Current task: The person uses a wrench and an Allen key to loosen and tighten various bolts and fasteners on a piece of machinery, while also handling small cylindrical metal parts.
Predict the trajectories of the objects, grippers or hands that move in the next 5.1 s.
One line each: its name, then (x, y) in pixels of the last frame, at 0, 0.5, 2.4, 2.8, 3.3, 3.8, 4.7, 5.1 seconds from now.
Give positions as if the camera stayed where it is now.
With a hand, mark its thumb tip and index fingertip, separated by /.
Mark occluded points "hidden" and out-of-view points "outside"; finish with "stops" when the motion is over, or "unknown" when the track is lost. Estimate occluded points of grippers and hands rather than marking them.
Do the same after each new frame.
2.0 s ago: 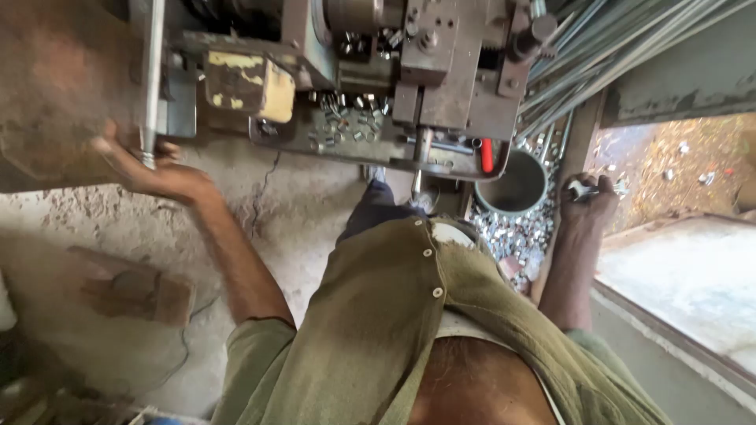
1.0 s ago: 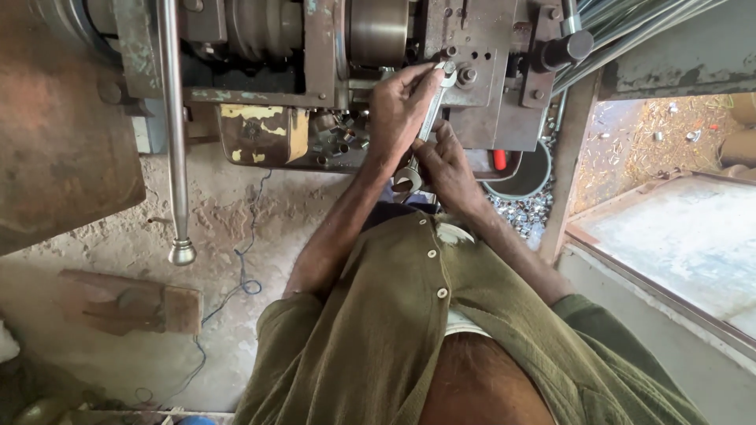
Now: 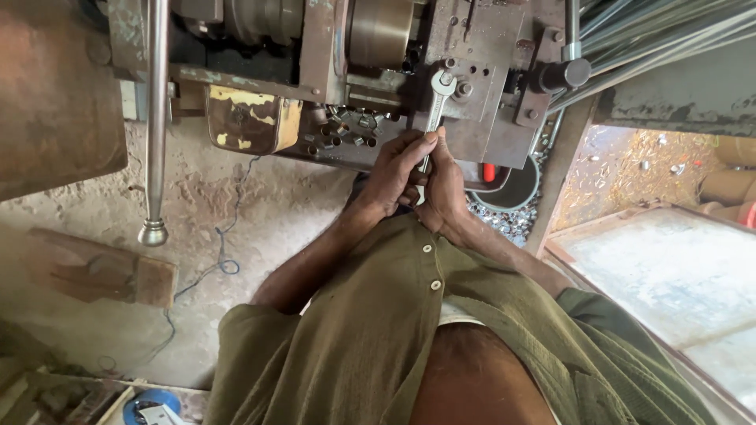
silver open-ended wrench: (433, 125) (475, 117) (486, 106) stops
left hand: (428, 135)/(436, 142) (478, 113)/(496, 123) (414, 98)/(395, 105) (353, 271)/(341, 280) (364, 312)/(357, 305) (222, 366)/outside (358, 272)/(332, 267) (352, 207)/(348, 221)
right hand: (446, 130)/(412, 149) (490, 119)/(476, 144) (470, 182)/(472, 180) (461, 153)/(462, 139) (470, 150)/(472, 121) (469, 165)/(466, 154) (489, 158)/(485, 144) (551, 194)/(550, 188)

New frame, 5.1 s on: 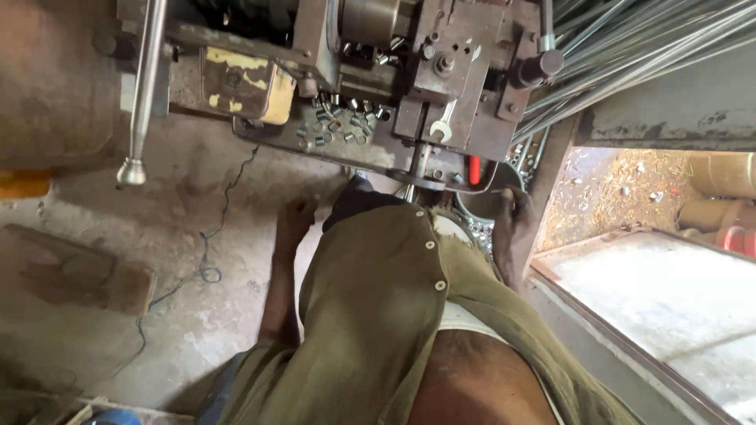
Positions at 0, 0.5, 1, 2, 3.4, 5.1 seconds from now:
left hand: (318, 199)/(313, 215) (339, 148)/(335, 155) (367, 110)/(372, 104) (417, 47)/(417, 17) (410, 43)/(414, 29) (425, 35)/(423, 32)
right hand: (507, 194)/(507, 189) (474, 80)/(476, 74) (452, 31)/(452, 18) (428, 20)/(428, 20) (415, 19)/(421, 24) outside

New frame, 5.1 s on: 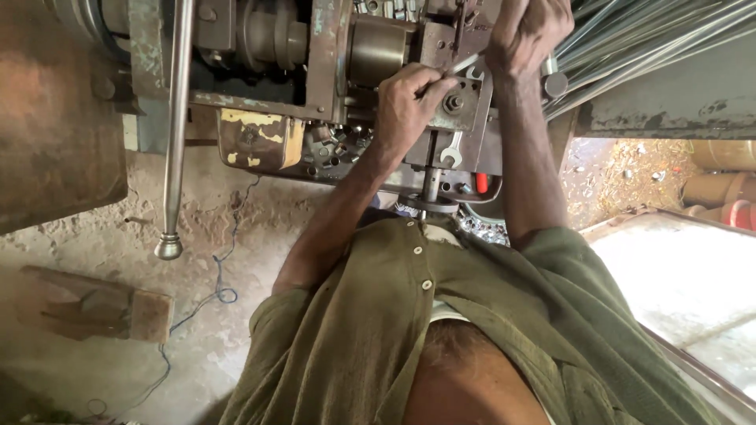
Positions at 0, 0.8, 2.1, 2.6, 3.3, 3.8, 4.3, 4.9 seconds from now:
L-shaped Allen key: (469, 60) (423, 53) (466, 117) stops
left hand: (450, 79)/(447, 75) (400, 160)/(397, 145) (401, 117)/(406, 122) (418, 96)/(417, 111) (417, 99)/(419, 113) (408, 109)/(418, 111) (415, 107)/(415, 101) (409, 107)/(412, 104)
right hand: outside/(521, 4) (392, 95)/(373, 79) (495, 83)/(500, 77) (441, 80)/(440, 55) (441, 81)/(442, 45) (436, 80)/(442, 49) (434, 75)/(441, 54) (500, 83)/(521, 82)

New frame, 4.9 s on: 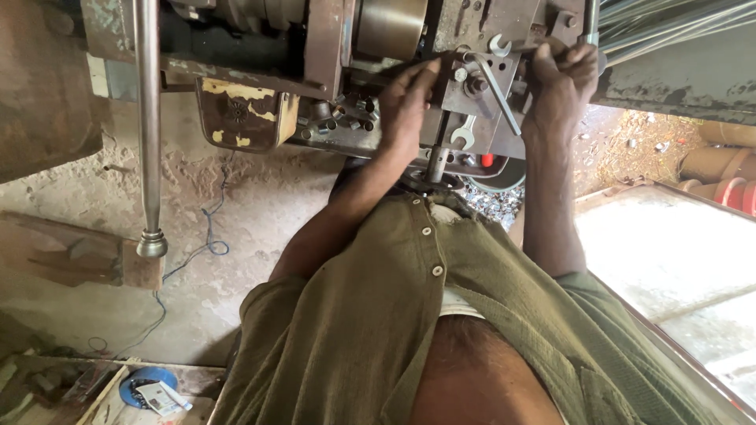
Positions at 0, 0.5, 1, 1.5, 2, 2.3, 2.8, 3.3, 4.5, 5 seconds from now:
small metal cutting tool bit: (528, 51) (542, 115) (516, 158) (524, 199) (519, 246) (512, 260) (487, 271) (496, 299) (455, 283) (454, 242)
left hand: (432, 73)/(435, 69) (389, 110)/(386, 99) (372, 143)/(373, 123) (411, 185)/(410, 173) (455, 239)/(460, 220) (497, 273)/(506, 256) (483, 284)/(490, 270) (490, 318)/(499, 300) (451, 289)/(461, 275) (384, 237)/(386, 225)
right hand: (542, 53)/(568, 55) (557, 115)/(582, 122) (531, 159)/(553, 166) (538, 201)/(556, 212) (538, 245)/(561, 255) (532, 256)/(552, 262) (495, 275)/(495, 266) (498, 303)/(496, 290) (458, 282)/(452, 265) (448, 249)/(445, 241)

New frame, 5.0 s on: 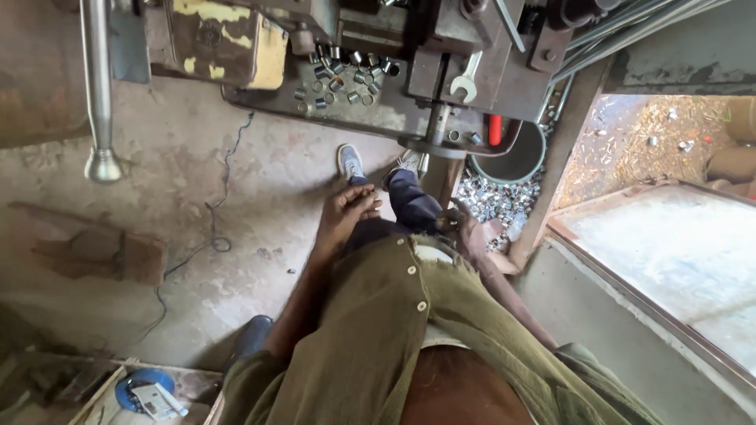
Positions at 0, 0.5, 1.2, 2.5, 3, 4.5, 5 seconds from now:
small metal cutting tool bit: (449, 215) hidden hidden hidden hidden (408, 2) (408, 10)
left hand: (371, 199)/(373, 189) (368, 174)/(374, 176) (384, 198)/(387, 198) (374, 205)/(377, 207) (387, 191)/(385, 190) (388, 35)/(394, 21) (395, 31)/(400, 21)
right hand: (443, 222)/(440, 215) (412, 215)/(410, 205) (414, 201)/(413, 192) (422, 196)/(422, 185) (463, 213)/(462, 202) outside (415, 2)/outside

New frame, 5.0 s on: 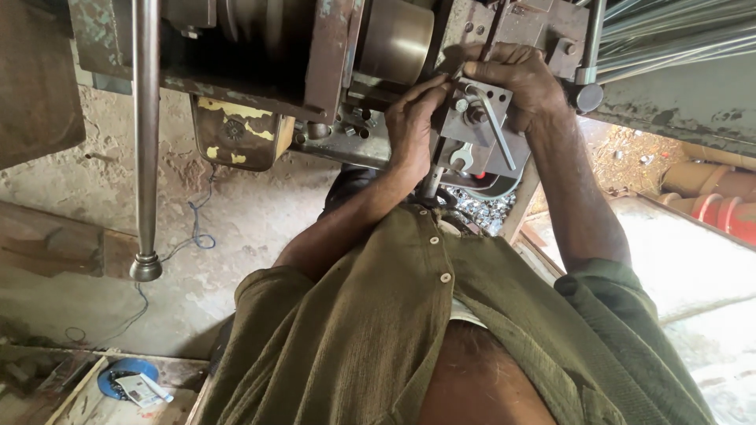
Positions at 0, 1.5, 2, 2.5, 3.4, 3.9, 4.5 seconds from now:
left hand: (440, 91)/(444, 78) (440, 101)/(444, 84) (437, 97)/(438, 81) (445, 98)/(449, 80) (436, 101)/(442, 83) (438, 106)/(446, 83) (441, 117)/(448, 76)
right hand: (468, 69)/(465, 54) (467, 85)/(463, 57) (466, 81)/(453, 50) (468, 79)/(461, 48) (461, 79)/(468, 48) (462, 77)/(469, 29) (464, 79)/(478, 38)

